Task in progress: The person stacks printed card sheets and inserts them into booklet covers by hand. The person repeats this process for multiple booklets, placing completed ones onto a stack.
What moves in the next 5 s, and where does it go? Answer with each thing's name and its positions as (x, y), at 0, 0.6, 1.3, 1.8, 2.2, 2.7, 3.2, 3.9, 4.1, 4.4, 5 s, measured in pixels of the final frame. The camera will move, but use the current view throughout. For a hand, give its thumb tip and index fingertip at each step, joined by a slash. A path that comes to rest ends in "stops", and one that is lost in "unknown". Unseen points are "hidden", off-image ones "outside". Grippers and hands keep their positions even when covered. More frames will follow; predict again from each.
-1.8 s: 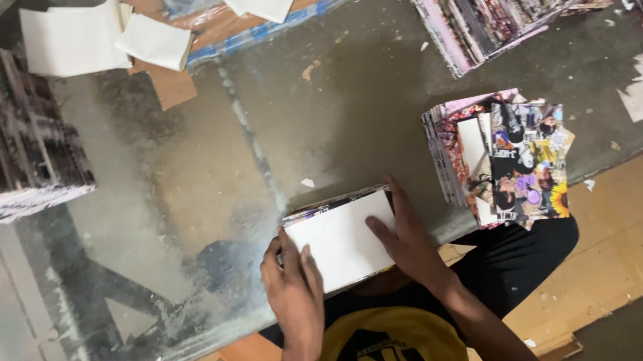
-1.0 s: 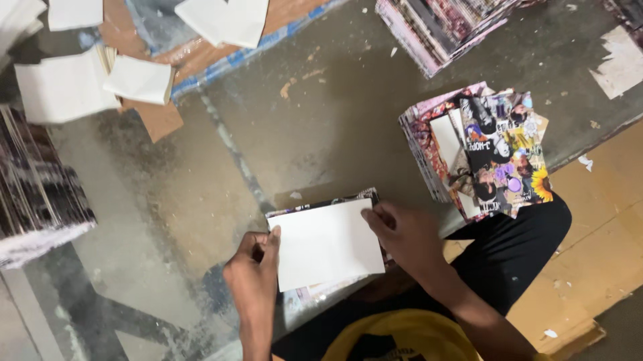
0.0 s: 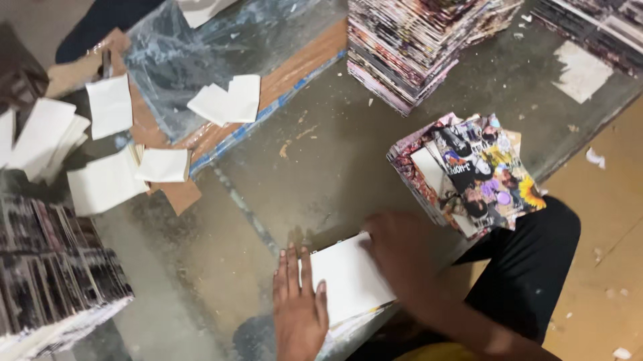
white paper sheet: (347, 279) (415, 189) (452, 169) (452, 169) (452, 169) (452, 169) (452, 169) hidden hidden hidden hidden
printed collage booklet cover: (347, 282) (418, 188) (452, 171) (452, 171) (452, 171) (452, 171) (452, 171) hidden hidden hidden hidden
white paper sheet: (163, 165) (148, 161) (330, 289) (316, 274) (324, 262) (318, 250) (396, 200) hidden hidden hidden hidden
printed collage booklet cover: hidden (335, 267) (335, 267) (335, 267) (335, 267) (335, 267) (405, 197) (475, 154) stops
white paper sheet: hidden (215, 128) (215, 128) (215, 128) (215, 128) (215, 128) (215, 128) (339, 222) (347, 266) (338, 263) (326, 265)
left hand: (318, 275)/(300, 243) (183, 183)/(160, 154) (330, 290)/(328, 275) (306, 284)/(303, 303) (314, 289)/(305, 307) (329, 274)/(303, 245) (233, 201)/(196, 189) (342, 249)/(329, 234) (338, 288)/(338, 272) (310, 287)/(306, 310) (359, 272)/(351, 261)
right hand: (352, 244)/(361, 222) (448, 166)/(455, 150) (370, 269)/(381, 274) (374, 236)/(397, 248) (378, 240)/(408, 248) (355, 248)/(362, 209) (436, 200)/(445, 181) (374, 237)/(375, 225) (366, 265)/(371, 265) (380, 251)/(392, 267) (378, 257)/(403, 263)

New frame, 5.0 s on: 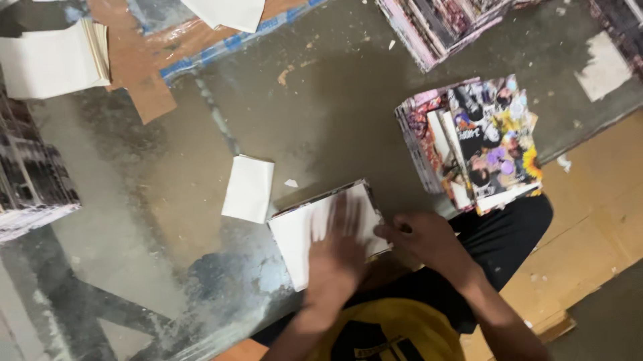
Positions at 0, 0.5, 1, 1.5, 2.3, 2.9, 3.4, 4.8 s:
white paper sheet: (320, 233) (325, 236) (464, 163) (432, 190) (432, 190) (432, 190) (432, 190) hidden
printed collage booklet cover: (320, 234) (328, 241) (466, 166) (432, 191) (432, 191) (432, 191) (432, 191) (505, 212)
white paper sheet: (248, 189) (248, 189) (237, 215) (345, 268) (322, 239) (321, 246) (348, 240) hidden
printed collage booklet cover: hidden hidden (326, 241) (326, 241) (326, 241) (320, 247) (340, 239) (502, 205)
left hand: (355, 246)/(349, 232) (248, 227)/(226, 204) (241, 221)/(217, 205) (332, 275)/(331, 280) (341, 254)/(328, 228) (321, 269)/(271, 230) (329, 263)/(285, 231) (179, 243)/(178, 237)
right hand: (377, 233)/(399, 243) (347, 218)/(364, 169) (485, 173)/(537, 155) (349, 266)/(353, 255) (365, 244)/(397, 235) (337, 273)/(355, 208) (370, 269)/(390, 222) (514, 244)/(532, 247)

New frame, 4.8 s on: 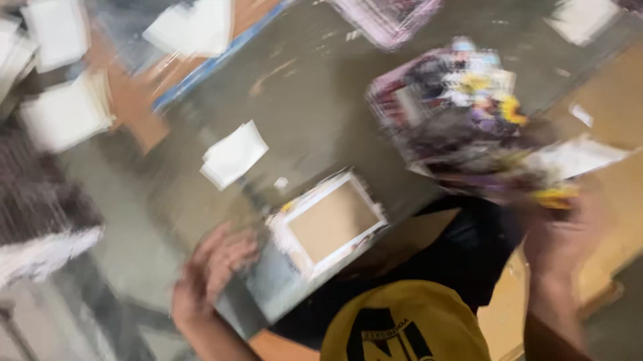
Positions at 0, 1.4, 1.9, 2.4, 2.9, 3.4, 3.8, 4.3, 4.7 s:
printed collage booklet cover: (492, 165) (463, 110) (463, 110) (463, 110) (463, 110) (463, 110) hidden hidden hidden
white paper sheet: (234, 154) (338, 209) (336, 222) (340, 221) (333, 215) (315, 228) (478, 114) (469, 112) (469, 112)
printed collage booklet cover: (328, 223) (328, 223) (328, 223) (328, 223) (328, 223) (315, 226) (478, 116) (469, 114) (469, 114)
white paper sheet: hidden hidden hidden hidden hidden hidden (196, 21) outside (211, 146)
white paper sheet: hidden hidden hidden hidden hidden hidden hidden outside (267, 168)
left hand: (181, 236)/(180, 230) (320, 216)/(306, 196) (305, 236)/(299, 261) (314, 222)/(292, 226) (313, 231)/(285, 205) (294, 238)/(243, 207) (251, 47)/outside (181, 28)/(172, 20) (198, 148)/(204, 149)
right hand: (503, 202)/(522, 203) (359, 213)/(359, 201) (369, 200)/(379, 204) (375, 198)/(404, 201) (343, 200)/(342, 163) (350, 219)/(374, 154) (506, 146)/(572, 117) (567, 150)/(603, 136) (538, 172)/(560, 157)

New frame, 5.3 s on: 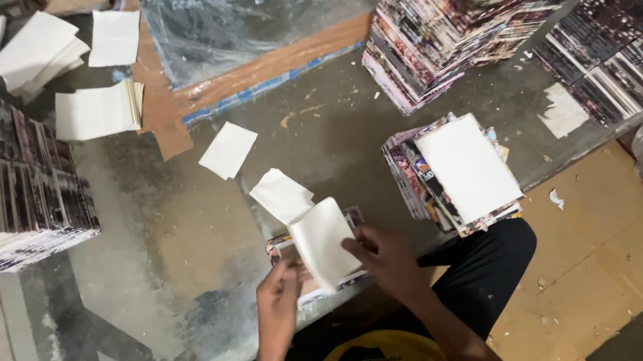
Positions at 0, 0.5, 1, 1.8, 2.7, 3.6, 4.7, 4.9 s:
white paper sheet: (327, 244) (327, 254) (331, 248) (359, 226) hidden hidden hidden hidden
printed collage booklet cover: (313, 259) (313, 259) (313, 259) (356, 226) (474, 162) stops
white paper sheet: (281, 196) (281, 196) (281, 196) (281, 193) (353, 271) (336, 257) (340, 253) (337, 259)
left hand: (300, 262)/(302, 273) (296, 279)/(291, 293) (314, 260)/(302, 242) (263, 198)/(247, 201) (330, 277)/(331, 276) (303, 279)/(285, 285) (316, 271)/(299, 242) (272, 263)/(243, 245)
right hand: (345, 244)/(354, 248) (366, 246)/(378, 263) (374, 250)/(404, 261) (379, 218)/(400, 188) (370, 271)/(359, 261) (371, 233)/(381, 240) (330, 258)/(329, 218) (351, 229)/(360, 197)

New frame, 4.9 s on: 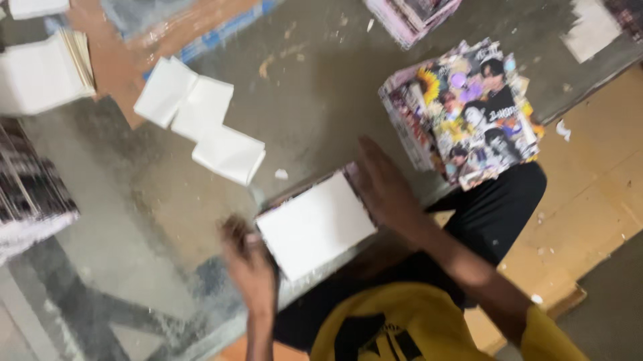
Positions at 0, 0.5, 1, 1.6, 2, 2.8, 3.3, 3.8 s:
white paper sheet: (316, 225) (504, 106) (492, 135) stops
printed collage booklet cover: (316, 224) (503, 108) (492, 137) stops
white paper sheet: (229, 154) (232, 139) (350, 246) (312, 226) (317, 223) (404, 186) hidden hidden
printed collage booklet cover: hidden (310, 222) (310, 222) (310, 222) (310, 222) (403, 184) (545, 70) (508, 105)
white paper sheet: (204, 107) (204, 107) (204, 107) (204, 107) (204, 107) (205, 102) (164, 116) (199, 197)
printed collage booklet cover: hidden hidden hidden hidden hidden (312, 230) (312, 230) (306, 215)
white paper sheet: (165, 91) (165, 91) (165, 91) (165, 91) (165, 91) (165, 91) (195, 128) (192, 121)
left hand: (255, 227)/(223, 210) (235, 150)/(224, 144) (325, 249)/(322, 245) (279, 246)/(267, 261) (300, 229)/(277, 199) (207, 118)/(186, 105) (180, 135)/(144, 120) (222, 199)/(215, 193)
right hand: (336, 188)/(346, 151) (511, 117)/(555, 100) (345, 227)/(350, 223) (355, 216)/(374, 226) (348, 216)/(358, 197) (428, 181)/(448, 143) (502, 165)/(518, 151) (355, 200)/(358, 171)

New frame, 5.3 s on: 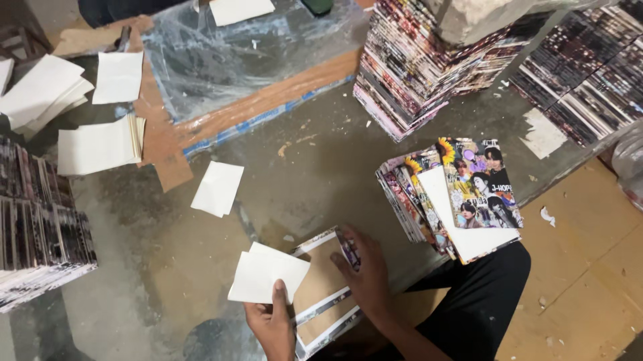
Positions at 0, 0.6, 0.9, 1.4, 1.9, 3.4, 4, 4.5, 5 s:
white paper sheet: (268, 276) (307, 292) (346, 294) (332, 291) (327, 285) (335, 288) (332, 285) stops
printed collage booklet cover: (320, 273) (320, 283) (321, 272) (321, 272) (321, 272) (333, 287) stops
left hand: (277, 282)/(265, 276) (310, 298)/(300, 291) (327, 308)/(330, 291) (295, 298)/(294, 307) (288, 289)/(285, 310) (356, 264)/(356, 251) (314, 292)/(298, 260) (296, 302)/(264, 286) (381, 315)/(379, 288)
right hand: (334, 253)/(341, 230) (353, 273)/(352, 249) (358, 288)/(367, 294) (364, 275)/(377, 295) (363, 272)/(375, 293) (374, 259)/(369, 232) (342, 275)/(351, 234) (376, 257)/(370, 229) (413, 257)/(400, 229)

